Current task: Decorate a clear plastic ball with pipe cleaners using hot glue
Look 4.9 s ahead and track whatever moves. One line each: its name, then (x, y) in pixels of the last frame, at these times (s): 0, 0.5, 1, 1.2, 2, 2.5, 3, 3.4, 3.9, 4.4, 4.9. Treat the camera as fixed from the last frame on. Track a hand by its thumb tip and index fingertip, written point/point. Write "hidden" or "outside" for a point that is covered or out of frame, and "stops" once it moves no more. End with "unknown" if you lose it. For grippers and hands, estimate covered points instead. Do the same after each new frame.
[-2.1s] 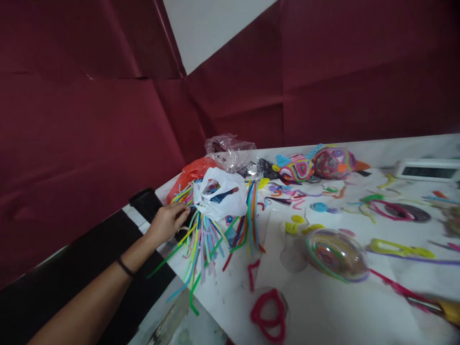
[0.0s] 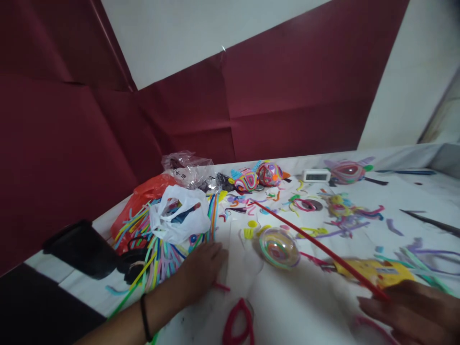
long red pipe cleaner: hidden hidden (286, 255) (261, 213) (234, 223) (204, 224) (199, 217) (208, 219) (210, 220) (207, 220) (212, 224)
clear plastic ball with pipe cleaner rings: (278, 248) (278, 248) (278, 248) (278, 248) (278, 248) (278, 248) (278, 248) (275, 245) (271, 213) (250, 203) (252, 206)
pink pipe cleaner loop: (237, 328) (237, 328) (237, 328) (237, 328) (221, 321) (225, 310) (282, 309) stops
pink pipe cleaner loop: (239, 317) (239, 317) (239, 317) (239, 317) (228, 308) (227, 302) (279, 297) stops
left hand: (217, 265)/(227, 255) (235, 255)/(236, 246) (245, 206)/(255, 219) (219, 196)/(227, 199) (178, 200)/(185, 205) (169, 209)/(175, 214) (200, 211)/(206, 212) (204, 212)/(210, 211) (211, 214)/(217, 215) (214, 215)/(221, 218) (219, 219)/(222, 220)

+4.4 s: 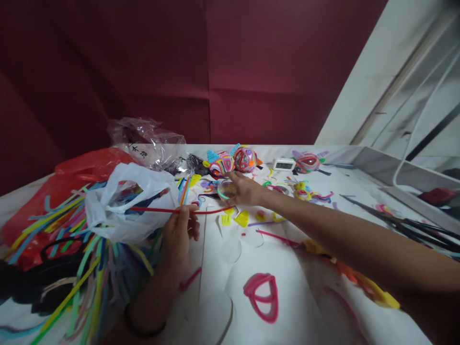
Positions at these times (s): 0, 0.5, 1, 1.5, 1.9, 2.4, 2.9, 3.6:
long red pipe cleaner: (180, 212) (183, 217) (192, 231) (246, 277) (250, 279) (250, 276) (252, 270) (247, 271)
pink pipe cleaner loop: (262, 300) (262, 300) (262, 300) (261, 289) (263, 281) (265, 284) stops
pink pipe cleaner loop: (259, 287) (259, 287) (261, 285) (276, 297) (284, 265) (288, 271) (288, 276) (283, 271)
left hand: (190, 205)/(198, 208) (195, 209)/(198, 211) (219, 229)/(220, 235) (256, 296)/(260, 276) (257, 305)/(266, 272) (265, 311)/(268, 269) (271, 315)/(275, 270) (268, 304)/(272, 271)
right hand: (226, 205)/(224, 177) (230, 203)/(226, 177) (274, 298)/(264, 280) (283, 290)/(274, 292) (294, 262)/(283, 252) (301, 290)/(282, 249) (303, 293)/(287, 270) (296, 287)/(287, 271)

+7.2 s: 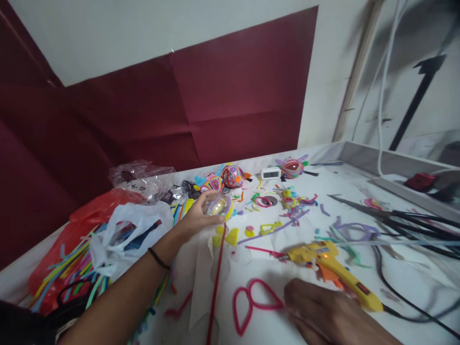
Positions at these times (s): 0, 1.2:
clear plastic ball with pipe cleaner rings: (217, 207) (232, 245)
yellow hot glue gun: (329, 263) (324, 249)
left hand: (224, 218)/(217, 193) (229, 257)/(221, 228)
right hand: (291, 313)/(289, 329) (336, 270)/(334, 263)

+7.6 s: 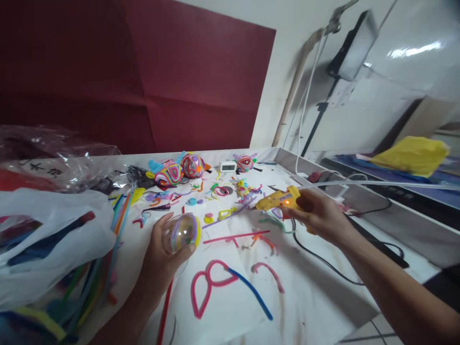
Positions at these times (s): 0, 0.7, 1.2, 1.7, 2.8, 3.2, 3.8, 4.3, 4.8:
yellow hot glue gun: (286, 200) (269, 196) (259, 196) (259, 200) (266, 201) stops
straight pink pipe cleaner: (236, 237) (236, 237) (236, 237) (236, 237) (236, 237) (236, 237) (236, 236) (228, 241) (252, 270)
right hand: (281, 208)/(300, 210) (271, 200)/(278, 201) (264, 194)/(264, 191) (257, 215)/(257, 212) (297, 249)/(298, 253) (274, 237)/(279, 243) (267, 227)/(262, 231) (261, 237)/(261, 240) (269, 239)/(270, 243)

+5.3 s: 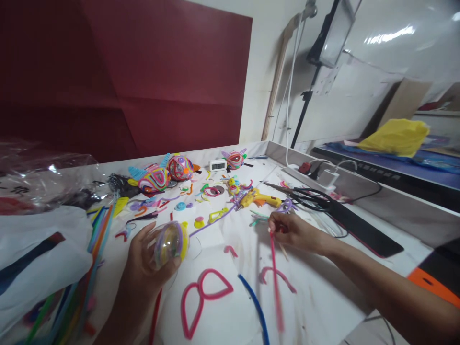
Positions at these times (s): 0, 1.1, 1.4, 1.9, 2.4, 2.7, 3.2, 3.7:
yellow hot glue gun: (257, 198) (257, 198) (257, 198) (257, 198) (257, 198) (247, 200) (245, 200) (255, 198)
straight pink pipe cleaner: (276, 278) (239, 230) (239, 228) (234, 234) (232, 226) (223, 231) (223, 231) (213, 238)
right hand: (275, 239)/(274, 234) (263, 216)/(257, 213) (259, 211)/(260, 208) (254, 209)/(258, 211) (257, 206)/(246, 201) (247, 206)/(242, 208) (240, 192)/(238, 196) (229, 245)/(228, 251)

